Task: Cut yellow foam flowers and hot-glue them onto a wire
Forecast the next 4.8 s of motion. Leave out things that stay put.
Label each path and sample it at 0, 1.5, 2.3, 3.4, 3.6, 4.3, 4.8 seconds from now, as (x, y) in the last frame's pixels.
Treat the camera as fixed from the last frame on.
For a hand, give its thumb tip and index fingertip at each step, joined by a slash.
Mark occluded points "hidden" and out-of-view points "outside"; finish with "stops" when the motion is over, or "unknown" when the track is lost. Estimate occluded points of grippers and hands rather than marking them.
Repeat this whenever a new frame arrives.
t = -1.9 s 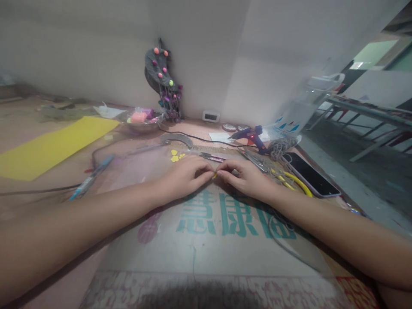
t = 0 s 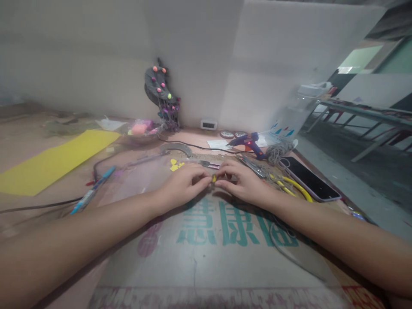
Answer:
blue hot glue gun: (247, 140) (247, 140) (247, 140) (247, 139) (246, 140) (252, 139) (245, 161)
grey wire with yellow foam flower: (214, 179) (213, 177) (213, 173) (213, 174) (213, 175) (208, 168) (203, 160)
left hand: (211, 178)/(208, 187) (209, 177)/(207, 181) (208, 173)/(207, 178) (208, 174)/(206, 179) (208, 174)/(206, 179) (204, 168)/(203, 174) (199, 161)/(198, 166)
right hand: (215, 182)/(214, 181) (216, 179)/(217, 184) (216, 180)/(215, 186) (253, 144)/(255, 139) (250, 150)/(252, 140) (241, 145)/(239, 145) (231, 166)/(231, 168)

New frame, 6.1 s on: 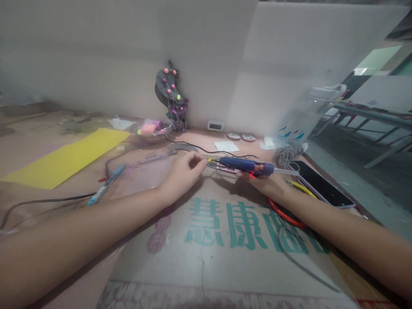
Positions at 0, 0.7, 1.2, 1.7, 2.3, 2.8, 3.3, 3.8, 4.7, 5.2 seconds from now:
blue hot glue gun: (247, 167) (247, 166) (247, 166) (247, 166) (246, 166) (245, 166) (260, 139) (253, 141) stops
grey wire with yellow foam flower: (210, 160) (210, 161) (210, 162) (211, 162) (210, 162) (209, 160) (212, 163) (213, 165) (222, 173) (221, 177)
left hand: (206, 161)/(204, 166) (208, 162)/(205, 167) (207, 162)/(205, 167) (209, 163)/(206, 168) (208, 162)/(205, 167) (206, 160)/(204, 166) (209, 163)/(205, 168) (211, 166)/(208, 171) (218, 172)/(215, 176) (221, 182)/(215, 187)
right hand: (237, 172)/(238, 171) (237, 172)/(240, 172) (237, 172)/(239, 171) (236, 171)/(240, 170) (236, 172)/(237, 169) (235, 172)/(237, 170) (253, 144)/(251, 145) (256, 150)/(257, 145) (225, 179)/(220, 178) (225, 180)/(221, 180)

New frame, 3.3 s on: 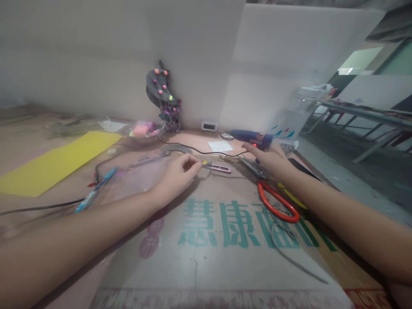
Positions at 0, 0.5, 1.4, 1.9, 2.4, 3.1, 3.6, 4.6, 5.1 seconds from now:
blue hot glue gun: (252, 138) (246, 140) stops
grey wire with yellow foam flower: (205, 163) (206, 166) (215, 173) (214, 177) (216, 181) (216, 179) (217, 181) stops
left hand: (201, 164)/(198, 169) (204, 166)/(201, 172) (210, 172)/(208, 177) (214, 182)/(208, 188) (208, 179)/(213, 166) (213, 177)/(201, 193) (214, 185)/(208, 190) (214, 185)/(210, 190) (213, 184)/(213, 188)
right hand: (245, 143)/(244, 145) (249, 149)/(249, 144) (218, 179)/(213, 178) (218, 180)/(215, 180) (219, 183)/(219, 186) (220, 179)/(219, 182) (220, 179)/(218, 182) (218, 181)/(218, 185) (219, 178)/(220, 185)

